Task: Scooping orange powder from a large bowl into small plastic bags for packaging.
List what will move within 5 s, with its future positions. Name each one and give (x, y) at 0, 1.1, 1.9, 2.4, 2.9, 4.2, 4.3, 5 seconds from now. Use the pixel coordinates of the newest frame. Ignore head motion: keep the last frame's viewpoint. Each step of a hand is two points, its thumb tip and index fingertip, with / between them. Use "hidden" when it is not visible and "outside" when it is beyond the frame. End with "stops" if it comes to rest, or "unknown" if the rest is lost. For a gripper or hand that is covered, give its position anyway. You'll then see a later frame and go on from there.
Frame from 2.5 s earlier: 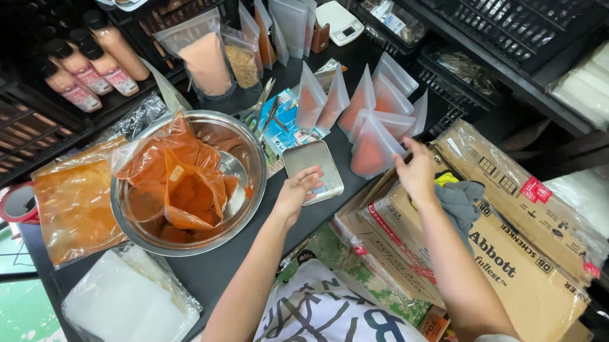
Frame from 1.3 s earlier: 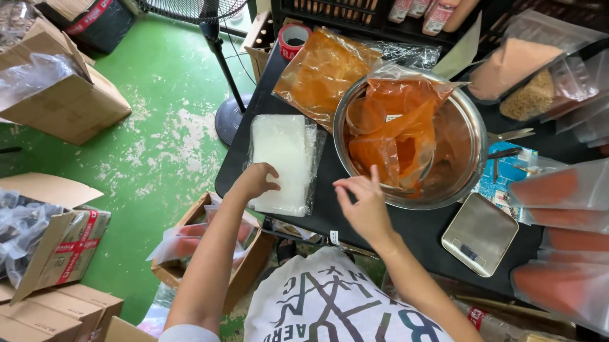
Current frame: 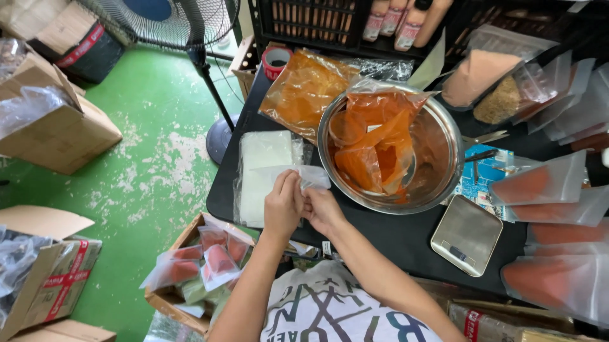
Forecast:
translucent plastic zip pouch: (306, 180) (486, 220) (512, 274) (514, 285) (495, 276) (299, 197) (308, 192) (334, 202)
powder-stained clear plastic funnel: (347, 127) (347, 127) (347, 127) (347, 127) (347, 127) (356, 113) (361, 106) (348, 156)
left hand: (297, 180)/(299, 177) (454, 173)/(454, 162) (479, 217)/(488, 219) (495, 235)/(498, 232) (466, 211)/(457, 220) (319, 200)/(285, 166) (329, 198)/(295, 161) (363, 201)/(318, 144)
right hand: (301, 193)/(303, 194) (519, 256)/(527, 247) (533, 302)/(551, 292) (526, 316)/(545, 295) (526, 325)/(541, 295) (358, 129)/(356, 135) (366, 129)/(368, 132) (389, 196)/(390, 192)

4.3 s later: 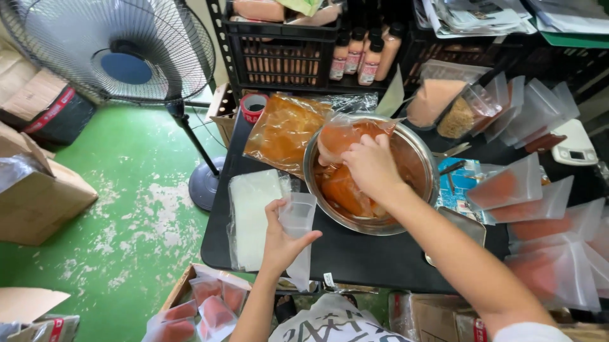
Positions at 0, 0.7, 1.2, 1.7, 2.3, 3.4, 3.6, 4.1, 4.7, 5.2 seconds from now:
translucent plastic zip pouch: (299, 230) (329, 235) (326, 238) (322, 238) (320, 237) (316, 231) (318, 230) (324, 230) (337, 235) (336, 236)
powder-stained clear plastic funnel: (336, 143) (333, 190) (328, 194) (323, 194) (320, 193) (311, 187) (314, 186) (322, 188) (348, 196) (345, 210)
long metal spoon: hidden hidden hidden hidden hidden (386, 170) (384, 175) (404, 181) (422, 176) (404, 207)
left hand: (321, 233)/(283, 201) (352, 231)/(303, 182) (350, 234)/(299, 186) (346, 234)/(295, 188) (345, 233)/(292, 189) (338, 225)/(287, 186) (341, 224)/(289, 185) (342, 224)/(299, 186) (358, 240)/(321, 192) (361, 237)/(317, 198)
right hand: (344, 163)/(346, 164) (376, 221)/(376, 217) (372, 223)/(374, 221) (373, 217)/(372, 215) (368, 199)/(369, 188) (380, 175)/(375, 177) (399, 172)/(392, 171) (437, 183)/(428, 181) (469, 178)/(459, 171) (435, 210)/(423, 205)

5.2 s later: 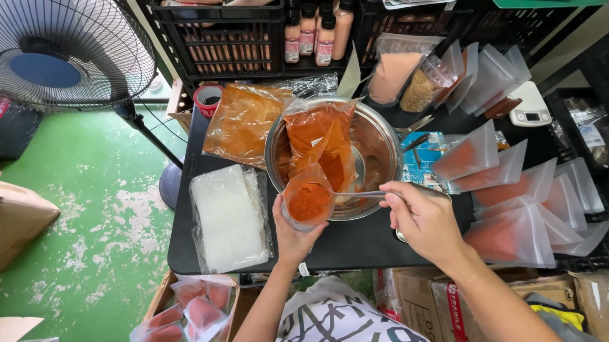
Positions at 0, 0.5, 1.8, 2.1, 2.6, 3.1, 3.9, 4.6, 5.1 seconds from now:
powder-stained clear plastic funnel: (307, 201) (304, 206) (294, 221) (290, 223) (291, 219) (297, 211) (305, 211) (306, 217) (305, 218)
long metal spoon: (360, 195) (353, 207) hidden (347, 171) (351, 166) (372, 160) (347, 197) (346, 213) (336, 237)
left hand: (327, 226)/(277, 193) (323, 230)/(274, 201) (315, 239)/(267, 209) (312, 240)/(266, 211) (314, 242)/(270, 210) (319, 236)/(272, 201) (328, 238)/(277, 200) (325, 240)/(278, 206) (324, 242)/(278, 209)
right hand: (389, 195)/(378, 191) (382, 214)/(372, 211) (344, 174)/(341, 161) (347, 165)/(348, 167) (377, 161)/(372, 158) (407, 155)/(401, 151) (368, 187)/(359, 187) (365, 217)/(355, 213) (373, 249)/(347, 242)

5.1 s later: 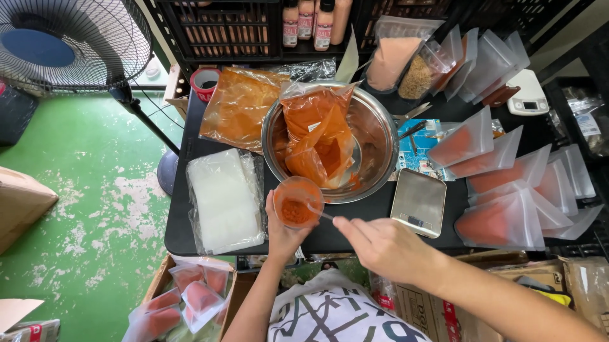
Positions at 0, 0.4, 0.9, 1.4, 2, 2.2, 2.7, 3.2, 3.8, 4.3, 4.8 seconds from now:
translucent plastic zip pouch: hidden hidden (277, 215) (274, 217) (279, 211) (283, 211) (293, 209) hidden hidden hidden hidden
powder-stained clear plastic funnel: (298, 201) (296, 200) (232, 175) (231, 177) (267, 179) (276, 181) (293, 181) (295, 189) (295, 193) stops
long metal spoon: (325, 216) (326, 212) (345, 143) (352, 149) (360, 156) (369, 154) (362, 149) (331, 179) (327, 188) (321, 205) (320, 206)
left hand: (316, 225)/(270, 191) (309, 222)/(268, 190) (266, 207)/(248, 175) (265, 208)/(243, 176) (298, 204)/(253, 177) (302, 205)/(261, 176) (314, 210)/(270, 174) (316, 215)/(269, 177) (316, 217)/(272, 181) stops
right hand: (362, 228)/(337, 220) (358, 225)/(343, 219) (360, 141)/(357, 136) (336, 152)/(335, 156) (391, 151)/(386, 149) (403, 150)/(397, 146) (408, 136)/(398, 130) (350, 178)/(342, 177) (349, 193)/(342, 189) (348, 211)/(336, 210) (346, 213)/(336, 210)

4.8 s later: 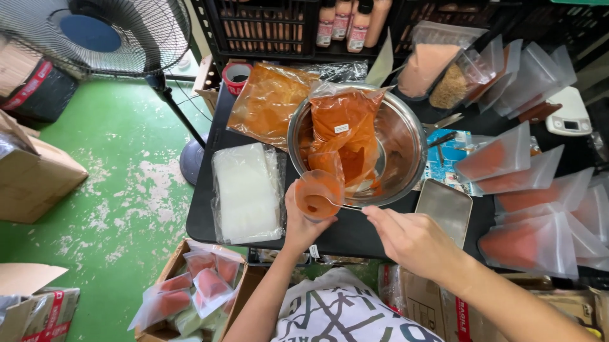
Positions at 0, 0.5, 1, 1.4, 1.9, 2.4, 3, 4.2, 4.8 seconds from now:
powder-stained clear plastic funnel: (319, 195) (314, 195) (316, 198) (317, 196) (315, 197) (317, 197) (319, 198) (355, 207) (487, 182)
long metal spoon: (348, 207) (388, 158) (356, 151) (367, 154) (402, 161) (371, 181) (360, 197) (403, 221) (582, 215)
left hand: (338, 219)/(301, 181) (329, 218)/(294, 181) (332, 219)/(293, 181) (333, 219)/(294, 180) (334, 223)/(295, 180) (336, 223)/(297, 180) (334, 224)/(297, 182) (365, 235)/(346, 186) (483, 208)/(484, 167)
right hand: (375, 216)/(365, 213) (438, 168)/(430, 159) (362, 152)/(363, 150) (399, 149)/(393, 146) (443, 159)/(438, 154) (416, 170)/(406, 164) (386, 203)/(379, 199) (445, 249)/(430, 234) (606, 248)/(596, 236)

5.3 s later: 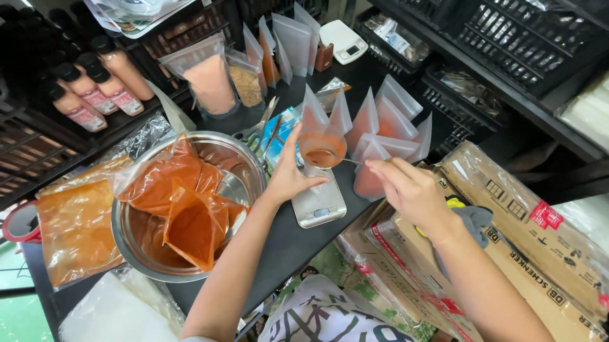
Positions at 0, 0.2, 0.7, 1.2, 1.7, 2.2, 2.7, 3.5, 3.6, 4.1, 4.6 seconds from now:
long metal spoon: (351, 161) (358, 154) (408, 140) (267, 187) (231, 207) (207, 221) (230, 207) (365, 133) (366, 142) (365, 145) (365, 147)
left hand: (328, 184)/(299, 122) (329, 166)/(293, 108) (329, 162)/(293, 107) (175, 211)/(126, 204) (176, 241)/(173, 241) (163, 245)/(165, 244) (171, 245)/(169, 239) (257, 203)/(254, 204) (280, 189)/(274, 185) (317, 164)/(313, 160) (318, 161)/(312, 157)
right hand: (374, 167)/(366, 166) (381, 159)/(373, 157) (472, 148)/(464, 146) (318, 165)/(306, 162) (206, 221)/(213, 221) (222, 203)/(217, 206) (258, 189)/(249, 189) (419, 126)/(406, 128) (410, 137)/(398, 133) (409, 149)/(396, 142) (411, 150)/(400, 143)

